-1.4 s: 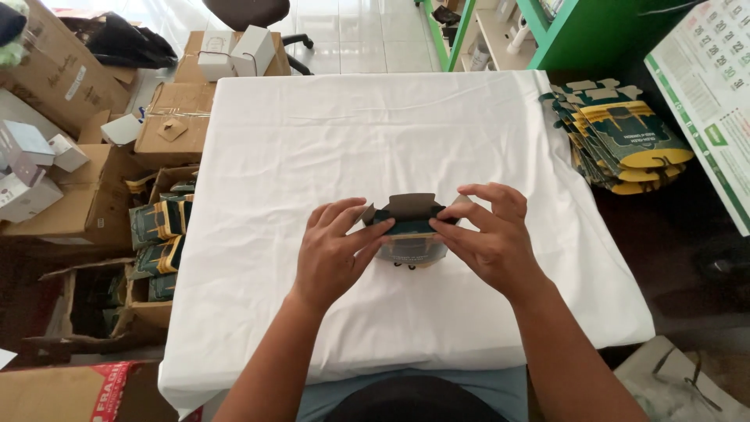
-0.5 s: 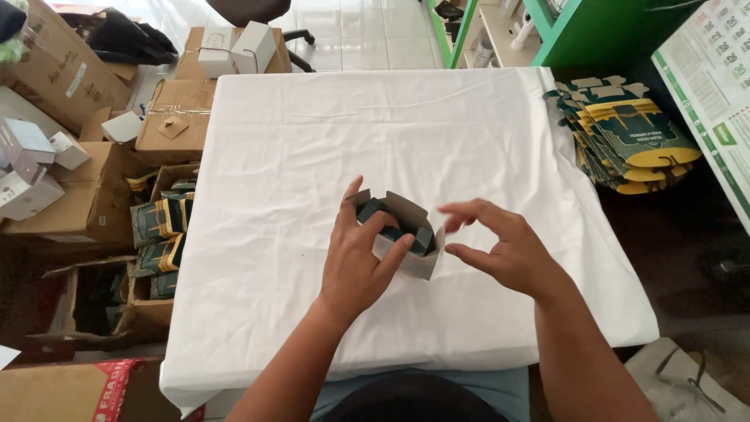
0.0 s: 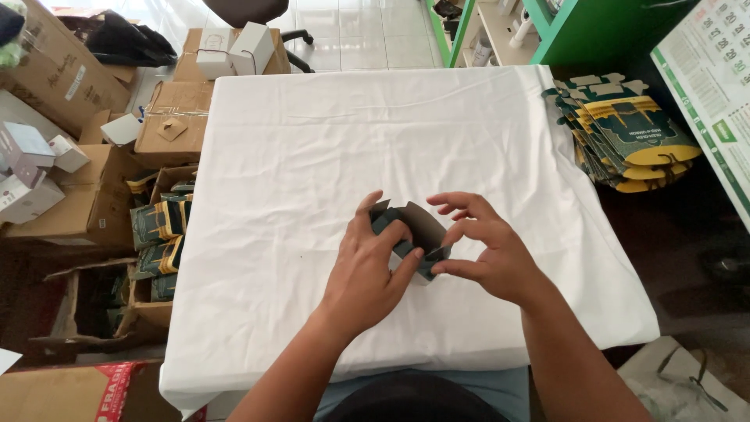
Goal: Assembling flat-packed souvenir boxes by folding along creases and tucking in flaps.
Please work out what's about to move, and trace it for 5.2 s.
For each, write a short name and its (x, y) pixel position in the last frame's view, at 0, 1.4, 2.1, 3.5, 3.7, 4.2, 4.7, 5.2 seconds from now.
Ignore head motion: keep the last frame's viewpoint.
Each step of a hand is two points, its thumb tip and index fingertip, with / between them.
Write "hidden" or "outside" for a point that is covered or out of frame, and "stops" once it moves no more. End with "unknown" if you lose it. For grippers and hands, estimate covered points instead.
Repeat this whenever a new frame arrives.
green and yellow souvenir box: (409, 238) (423, 249) (419, 255) (401, 244) (404, 246) (404, 248) (402, 256) (398, 255)
left hand: (420, 253)/(410, 246) (425, 273)/(426, 270) (429, 270)/(423, 240) (399, 264)/(383, 215) (405, 266)/(389, 222) (393, 268)/(391, 242) (392, 271)/(389, 245) (386, 273)/(381, 248)
right hand: (428, 272)/(442, 253) (441, 258)/(444, 256) (427, 261)/(425, 258) (403, 256)/(407, 246) (397, 248)/(401, 242) (408, 256)/(415, 254) (398, 277)/(402, 257) (401, 281)/(398, 238)

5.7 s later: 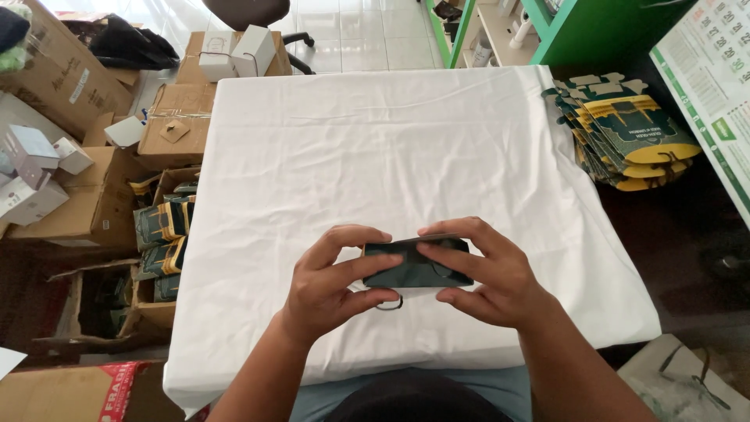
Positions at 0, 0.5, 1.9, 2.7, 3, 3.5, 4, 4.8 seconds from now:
green and yellow souvenir box: (415, 264) (418, 272) (404, 268) (409, 269) (414, 269) (410, 275) (410, 271) (405, 244)
left hand: (404, 292)/(397, 259) (426, 300)/(421, 280) (420, 292)/(402, 260) (401, 294)/(393, 267) (413, 288)/(411, 266) (411, 303)/(413, 279) (413, 297)/(410, 272) (437, 345)/(359, 199)
right hand: (433, 294)/(425, 249) (438, 266)/(440, 268) (426, 318)/(420, 257) (450, 283)/(433, 257) (439, 272)/(423, 258) (429, 276)/(438, 270) (433, 291)/(412, 263) (398, 297)/(425, 249)

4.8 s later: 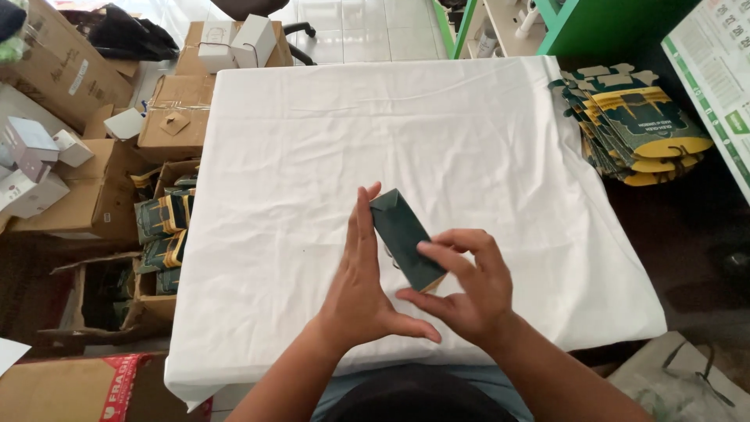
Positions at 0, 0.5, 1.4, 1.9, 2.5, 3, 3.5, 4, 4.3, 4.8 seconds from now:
green and yellow souvenir box: (407, 240) (413, 272) (413, 256) (412, 225) (418, 160) (432, 193) (432, 157) (388, 223) (396, 217) (390, 228)
left hand: (438, 344)/(358, 194) (432, 291)/(417, 243) (431, 287)/(404, 218) (436, 246)/(411, 195) (444, 209)/(381, 148) (402, 236)/(394, 200) (346, 177)/(320, 147) (385, 239)/(367, 210) (406, 254)/(366, 199) (407, 259)/(367, 212)
right hand: (399, 295)/(426, 245) (421, 281)/(423, 237) (436, 236)/(453, 225) (435, 211)/(429, 210) (428, 196)/(456, 137) (471, 240)/(483, 205) (460, 179)/(514, 116) (379, 233)/(400, 167) (386, 251)/(420, 198) (419, 218)/(424, 223)

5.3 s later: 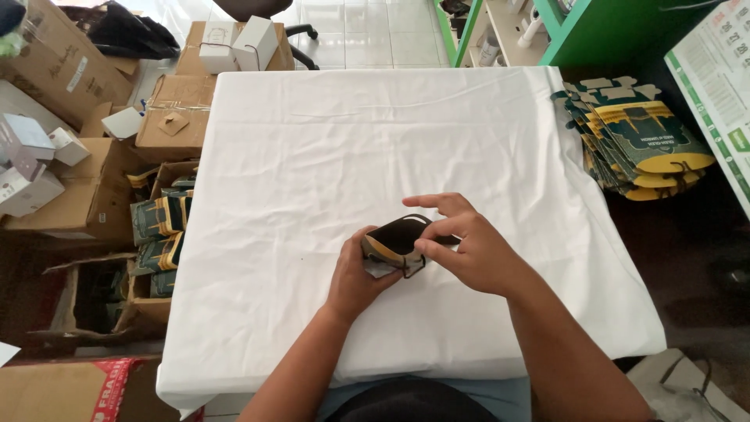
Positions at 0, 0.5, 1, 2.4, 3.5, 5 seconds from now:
left hand: (404, 273)/(372, 226) (408, 272)/(373, 225) (409, 274)/(371, 225) (377, 251)/(376, 204) (379, 245)/(386, 246) (375, 234)/(377, 220)
right hand: (416, 246)/(420, 258) (480, 176)/(475, 180) (421, 229)/(436, 243) (425, 242)/(418, 221) (423, 231)/(415, 230) (431, 205)/(419, 187)

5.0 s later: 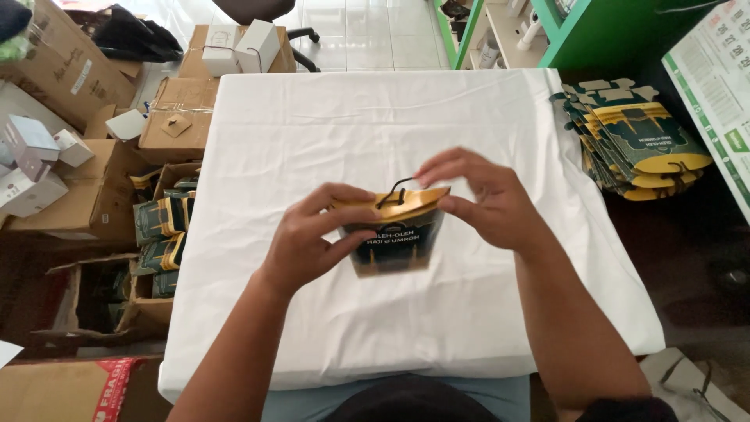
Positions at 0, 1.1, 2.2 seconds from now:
green and yellow souvenir box: (391, 232) (434, 171) (123, 184)
left hand: (377, 231)/(379, 217) (374, 192)/(331, 151) (66, 192)/(97, 222)
right hand: (432, 202)/(420, 185) (431, 214)/(469, 167) (413, 327)/(405, 299)

